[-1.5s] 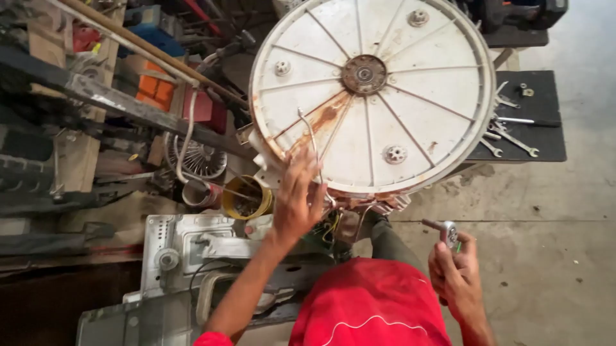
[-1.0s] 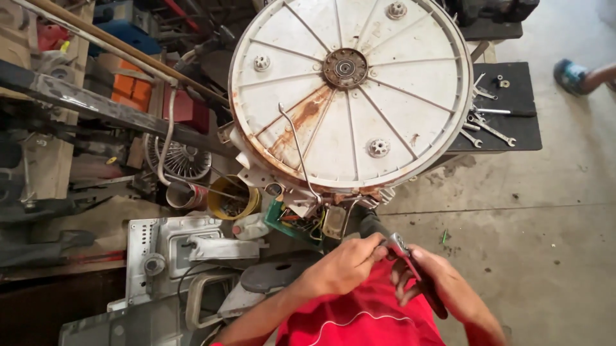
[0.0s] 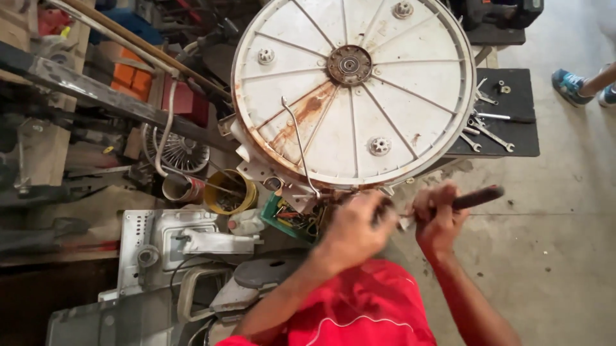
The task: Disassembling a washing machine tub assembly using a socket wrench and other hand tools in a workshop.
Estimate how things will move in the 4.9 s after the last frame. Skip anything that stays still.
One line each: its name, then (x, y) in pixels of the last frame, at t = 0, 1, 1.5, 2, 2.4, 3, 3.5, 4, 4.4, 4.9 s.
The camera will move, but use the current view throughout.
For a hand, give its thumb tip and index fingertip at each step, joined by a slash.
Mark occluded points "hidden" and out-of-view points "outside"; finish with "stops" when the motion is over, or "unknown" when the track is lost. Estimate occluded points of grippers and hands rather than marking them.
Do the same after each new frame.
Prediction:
ratchet socket wrench with red and black handle: (443, 206) (410, 213) (423, 203) (423, 190) (414, 176) (422, 194) (422, 201) (413, 206) (413, 178) (420, 200)
left hand: (393, 216)/(387, 212) (296, 81)/(309, 104) (294, 81)/(311, 104) (298, 82)/(316, 105) (295, 82)/(311, 100) (296, 84)/(313, 100) (284, 81)/(301, 107) (278, 89)/(287, 109) (310, 95)/(305, 125) (291, 94)/(298, 122)
right hand: (452, 189)/(435, 211) (397, 213)/(399, 220) (425, 208)/(415, 210) (411, 169)/(416, 201) (402, 161)/(413, 170) (442, 197)/(447, 216) (450, 200)/(452, 220) (425, 217)/(432, 232) (423, 142)/(432, 169) (447, 198)/(444, 222)

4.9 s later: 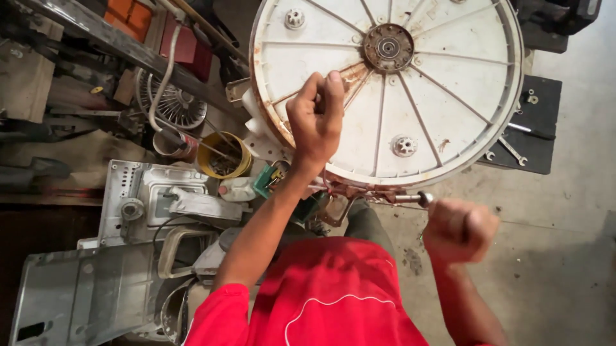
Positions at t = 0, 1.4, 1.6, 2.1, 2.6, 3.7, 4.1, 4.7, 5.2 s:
ratchet socket wrench with red and black handle: (445, 212) (445, 187) (443, 218) (442, 202) (444, 190) (444, 206) (441, 182) (451, 207) (442, 189)
long silver offset ring spanner: (321, 140) (301, 158) (302, 151) (301, 150) (304, 148) (320, 141) (328, 160) (301, 165) (291, 171)
left hand: (332, 75)/(332, 109) (282, 106)/(297, 142) (282, 100)/(299, 133) (280, 97)/(299, 126) (291, 96)/(305, 133) (317, 74)/(335, 114) (345, 119)/(361, 148) (271, 126)/(287, 153) (263, 146)/(288, 162)
right hand: (477, 217)/(465, 240) (471, 143)/(472, 178) (464, 224)/(463, 244) (460, 188)/(455, 220) (462, 148)/(461, 183) (472, 200)/(463, 223) (462, 121)/(459, 159) (488, 182)/(479, 217) (465, 151)/(456, 189)

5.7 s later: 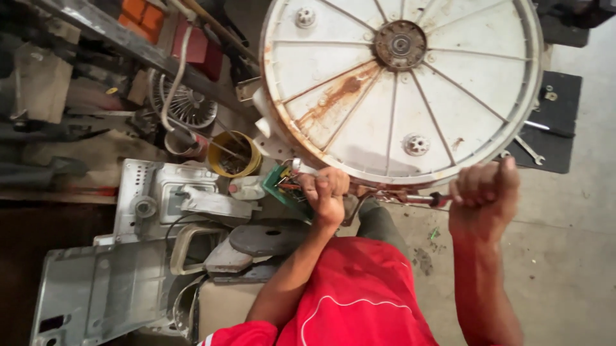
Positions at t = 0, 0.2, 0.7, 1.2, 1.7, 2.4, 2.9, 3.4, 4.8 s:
ratchet socket wrench with red and black handle: (462, 195) (455, 192) (460, 181) (459, 176) (455, 167) (453, 161) (468, 197) (447, 243) (456, 168)
long silver offset ring spanner: (318, 178) (311, 174) (313, 169) (321, 166) (331, 184) (323, 174) (332, 175) (330, 172) (318, 181)
left hand: (322, 180)/(322, 191) (309, 177)/(321, 191) (309, 172)/(325, 190) (321, 163)/(341, 183) (328, 174)/(339, 185) (316, 178)/(342, 184) (331, 179)/(342, 188) (331, 177)/(341, 188) (307, 185)/(335, 191)
right hand: (506, 162)/(488, 198) (490, 180)/(468, 198) (476, 152)/(489, 184) (461, 133)/(485, 153) (461, 126)/(481, 149) (459, 101)/(479, 132) (447, 181)/(457, 186) (440, 276)/(452, 273) (467, 110)/(481, 137)

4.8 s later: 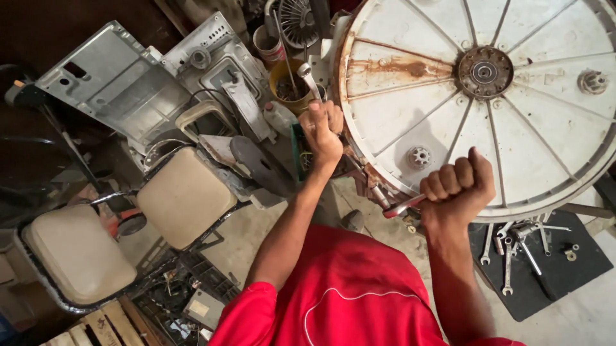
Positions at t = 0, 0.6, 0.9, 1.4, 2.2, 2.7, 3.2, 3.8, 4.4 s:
ratchet socket wrench with red and black handle: (427, 195) (401, 218) (417, 205) (416, 206) (428, 191) (393, 229) (414, 212) (425, 197) (412, 209)
long silver offset ring spanner: (322, 109) (326, 114) (308, 122) (317, 105) stops
left hand: (312, 101)/(329, 131) (317, 106)/(332, 135) (302, 116)/(324, 137) (301, 96)/(320, 126) (304, 102)/(320, 130) stops
right hand: (478, 154)/(469, 190) (379, 227)/(382, 252) (433, 185)/(430, 221) (431, 189)/(427, 220) (473, 144)/(465, 182) (370, 236)/(377, 256) (421, 199)/(409, 235) (461, 158)/(450, 197) (439, 190)/(420, 224)

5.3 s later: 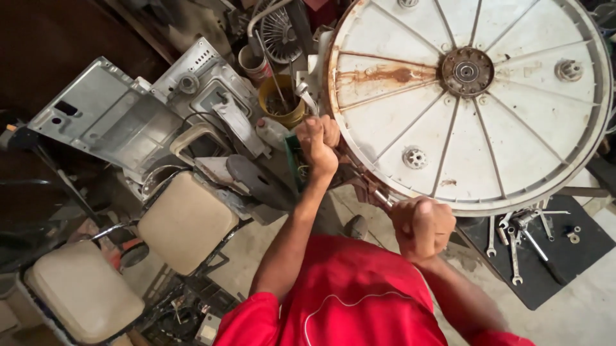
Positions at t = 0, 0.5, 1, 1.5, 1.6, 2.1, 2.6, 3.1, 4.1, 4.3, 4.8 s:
ratchet socket wrench with red and black handle: (414, 216) (427, 193) (421, 193) (417, 191) (415, 189) (420, 194) (407, 205) (428, 262) (370, 242) (369, 242) (351, 248)
long silver offset ring spanner: (319, 121) (319, 125) (301, 104) (301, 95) (306, 96) (327, 120) (328, 113) (305, 103) (302, 120) (283, 134) (312, 209)
left hand: (307, 117)/(322, 143) (306, 120)/(321, 145) (288, 94)/(304, 126) (295, 90)/(301, 120) (299, 92)/(305, 126) (322, 114)/(321, 144) (329, 107)/(323, 140) (302, 89)/(302, 122) (309, 121)/(306, 133) (299, 140)/(294, 158) (321, 218)/(323, 223)
right hand: (420, 204)/(409, 238) (471, 143)/(462, 183) (467, 139)/(460, 181) (462, 142)/(461, 183) (462, 143)/(461, 184) (471, 150)/(459, 186) (428, 182)/(403, 219) (472, 238)/(456, 271) (415, 224)/(399, 253) (420, 227)/(402, 255) (395, 225)/(389, 250)

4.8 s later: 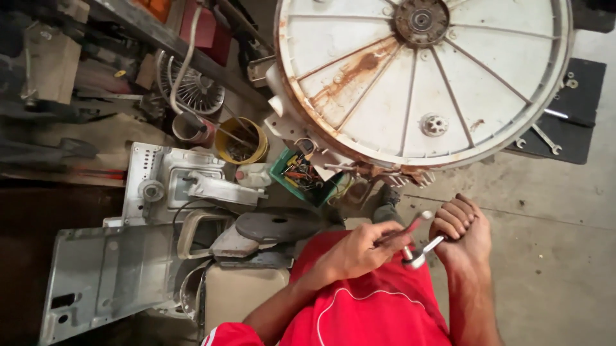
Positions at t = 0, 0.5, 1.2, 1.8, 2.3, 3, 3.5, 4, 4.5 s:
ratchet socket wrench with red and black handle: (438, 239) (414, 248) (420, 254) (421, 246) (430, 251) (458, 239) (488, 215) (495, 215) (502, 202)
long silver offset ring spanner: (390, 236) (376, 205) (396, 199) (395, 199) (398, 209) (400, 198) (276, 174) (272, 163) (313, 167)
left hand: (407, 241)/(408, 242) (399, 204)/(410, 225) (419, 200)/(414, 228) (417, 196)/(413, 226) (419, 202)/(408, 228) (414, 193)/(405, 230) (280, 153)/(296, 187) (272, 139)/(291, 169) (316, 138)/(330, 170)
right hand: (460, 193)/(474, 219) (421, 244)/(406, 241) (422, 238)/(411, 262) (417, 239)/(415, 258) (433, 246)/(425, 264) (446, 245)/(447, 228) (491, 202)/(491, 193) (501, 202)/(502, 197) (518, 182)/(508, 179)

